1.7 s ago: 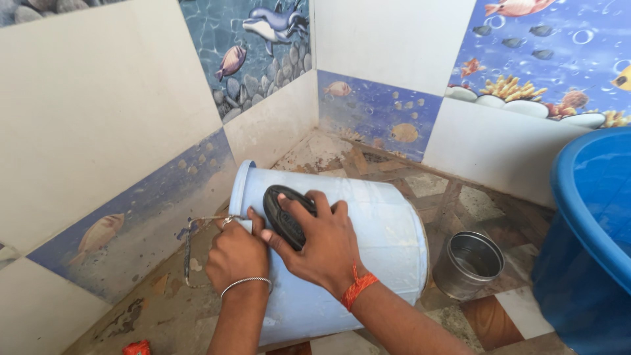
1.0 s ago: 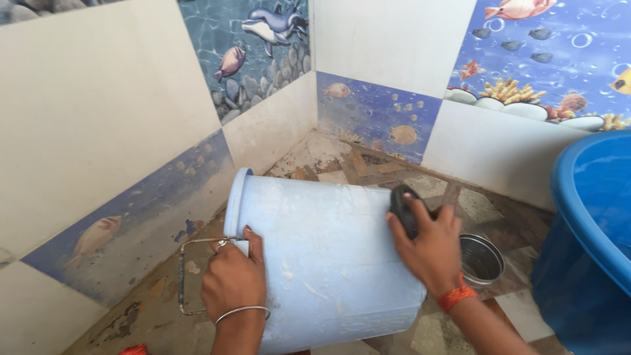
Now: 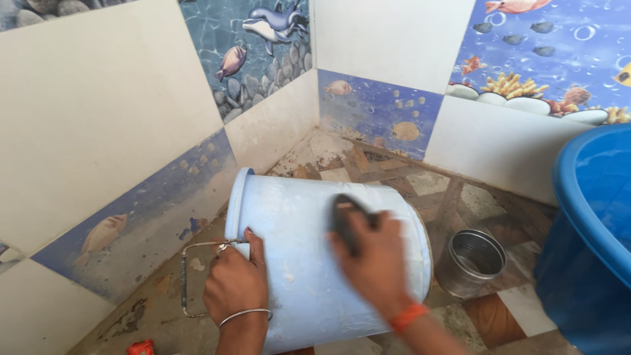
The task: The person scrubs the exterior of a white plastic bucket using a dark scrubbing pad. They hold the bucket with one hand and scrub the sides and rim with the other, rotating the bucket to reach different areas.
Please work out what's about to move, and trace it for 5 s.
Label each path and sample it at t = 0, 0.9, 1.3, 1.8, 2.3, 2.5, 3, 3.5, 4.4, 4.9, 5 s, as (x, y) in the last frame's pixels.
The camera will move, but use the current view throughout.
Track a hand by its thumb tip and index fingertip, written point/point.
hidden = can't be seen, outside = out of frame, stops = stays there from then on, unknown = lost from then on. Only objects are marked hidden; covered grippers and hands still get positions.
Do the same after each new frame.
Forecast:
dark oval scrubbing brush: (353, 225) (359, 250) (334, 231) (401, 225) (250, 194) (246, 189) (245, 191) (253, 190) (257, 199) (263, 186) (261, 184)
left hand: (248, 233)/(229, 261) (251, 236)/(234, 267) (254, 239)/(226, 262) (225, 236)/(249, 270) (223, 255)/(240, 276) (220, 256)/(239, 276) (222, 250)/(240, 257) (229, 248)/(247, 271) (228, 248)/(243, 272) (237, 257)/(226, 264) (232, 261)/(223, 274)
right hand: (330, 237)/(342, 206) (337, 263)/(348, 229) (322, 259)/(324, 222) (382, 243)/(392, 212) (233, 214)/(242, 185) (229, 201)/(244, 176) (227, 204)/(245, 189) (239, 205)/(251, 182) (244, 215)/(251, 191) (252, 200)/(260, 177) (251, 201)/(259, 178)

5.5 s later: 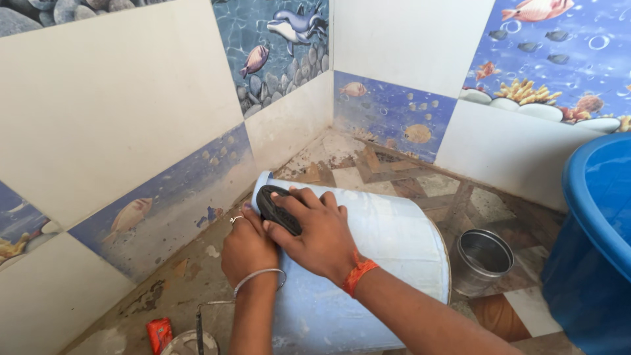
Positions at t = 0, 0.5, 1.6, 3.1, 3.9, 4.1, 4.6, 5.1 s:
dark oval scrubbing brush: (283, 210) (279, 173) (286, 184) (411, 203) (427, 212) (409, 205) (359, 222) (389, 213)
left hand: (250, 207)/(257, 232) (242, 218)/(255, 246) (240, 199)/(257, 238) (264, 192)/(263, 231) (263, 198)/(264, 242) stops
right hand: (269, 231)/(278, 203) (267, 182)/(277, 168) (275, 195)/(281, 173) (399, 212)/(410, 192) (409, 221)/(422, 202) (390, 213)/(404, 199) (341, 239)/(347, 214) (366, 221)/(379, 196)

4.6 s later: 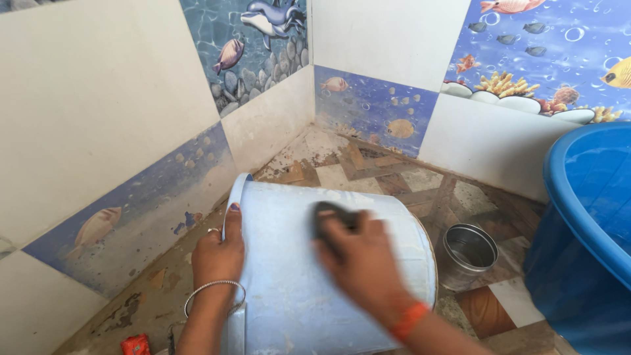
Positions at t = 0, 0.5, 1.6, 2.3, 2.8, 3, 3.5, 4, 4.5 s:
pale blue-white plastic bucket: (329, 268) (332, 267) (330, 273) (328, 272) (325, 272) (324, 271) (321, 272) (325, 274) (329, 294)
dark oval scrubbing brush: (337, 230) (368, 218) (333, 233) (446, 247) (436, 263) (413, 265) (261, 233) (381, 190) (418, 252)
left hand: (234, 209)/(239, 253) (236, 208)/(240, 250) (234, 210)/(235, 250) (242, 209)/(231, 242) (239, 210)/(229, 248) (237, 209)/(229, 250) (214, 209)/(233, 249) (246, 227)/(231, 257) (249, 217)/(227, 247)
right hand: (319, 248)/(325, 221) (345, 228)/(357, 200) (312, 248)/(323, 215) (425, 252)/(440, 227) (409, 266)/(431, 245) (385, 275)/(404, 241) (246, 257)/(249, 225) (366, 200)/(372, 179) (400, 266)/(409, 235)

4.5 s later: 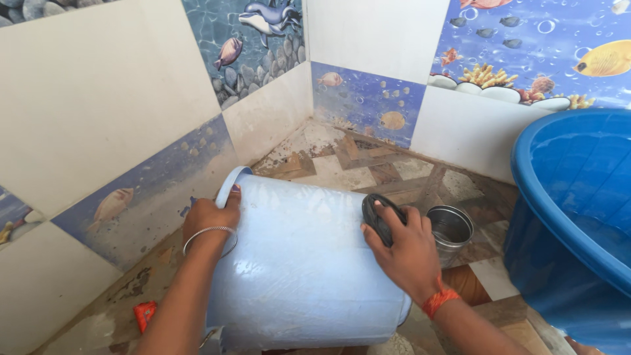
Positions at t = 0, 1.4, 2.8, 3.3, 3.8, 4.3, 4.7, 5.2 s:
pale blue-white plastic bucket: (311, 262) (318, 224) (295, 236) (295, 232) (295, 229) (296, 230) (291, 234) (290, 235)
dark oval scrubbing brush: (385, 220) (372, 175) (263, 206) (258, 194) (255, 190) (258, 193) (258, 197) (239, 203)
small steel container: (446, 234) (446, 234) (446, 234) (446, 243) (444, 246) (420, 249) (383, 232) (383, 232)
left hand: (238, 192)/(219, 220) (255, 201)/(261, 233) (240, 192)/(195, 196) (231, 181)/(215, 171) (222, 180)/(215, 175) (221, 183)/(215, 175) (220, 189)/(216, 181) (212, 189)/(218, 185)
right hand: (367, 231)/(378, 206) (356, 190)/(362, 170) (301, 204)/(301, 163) (441, 230)/(440, 228) (423, 237)/(423, 245) (397, 238)/(399, 243) (340, 155)/(339, 164) (232, 227)/(231, 188)

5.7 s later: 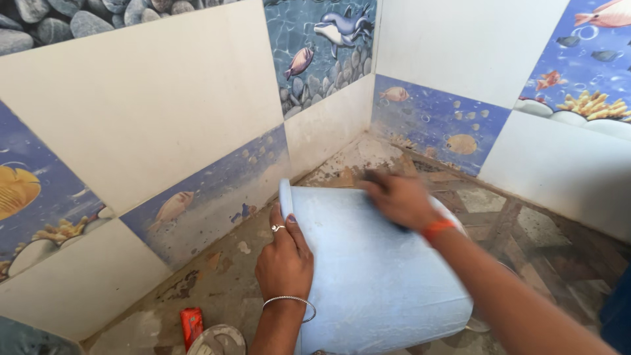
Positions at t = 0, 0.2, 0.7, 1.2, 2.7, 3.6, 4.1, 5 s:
pale blue-white plastic bucket: (377, 270) (377, 270) (377, 268) (377, 266) (368, 261) (363, 250) (362, 244) (371, 244)
dark oval scrubbing brush: (386, 197) (298, 201) (430, 204) (322, 230) (387, 241) (296, 179) (291, 183) (295, 177)
left hand: (292, 221)/(276, 205) (288, 220)/(276, 204) (286, 224)/(278, 208) (286, 222)/(284, 217) (293, 231)/(303, 251) (281, 229)/(300, 254) (282, 228)/(293, 248) (282, 223)/(294, 245)
right hand: (367, 187)/(367, 175) (292, 208)/(294, 186) (412, 189)/(415, 188) (306, 243)/(314, 207) (366, 229)/(373, 215) (277, 166)/(288, 165) (275, 172)/(291, 171) (275, 173)/(289, 163)

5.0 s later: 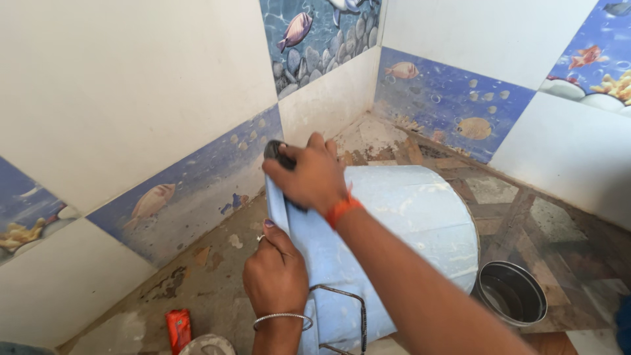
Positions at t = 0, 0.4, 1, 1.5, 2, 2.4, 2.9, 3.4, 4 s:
pale blue-white plastic bucket: (375, 250) (379, 272) (387, 292) (386, 294) (392, 281) (383, 291) (390, 283) (391, 296) (399, 298)
dark oval scrubbing brush: (288, 171) (290, 180) (319, 264) (315, 186) (304, 245) (321, 172) (309, 233) (320, 189) (454, 230)
left hand: (272, 226)/(286, 249) (285, 260)/(289, 267) (252, 275)/(270, 301) (255, 281)/(269, 301) (270, 261)/(283, 285) (257, 280)/(272, 301) (264, 254)/(281, 281) (268, 287)/(285, 311) (294, 209)/(295, 236)
right hand: (264, 167)/(282, 153) (271, 191)/(287, 166) (300, 297)/(308, 246) (290, 188)/(309, 175) (277, 264)/(304, 217) (305, 164)/(315, 159) (297, 258)/(308, 214) (300, 183)/(309, 169) (440, 236)/(442, 204)

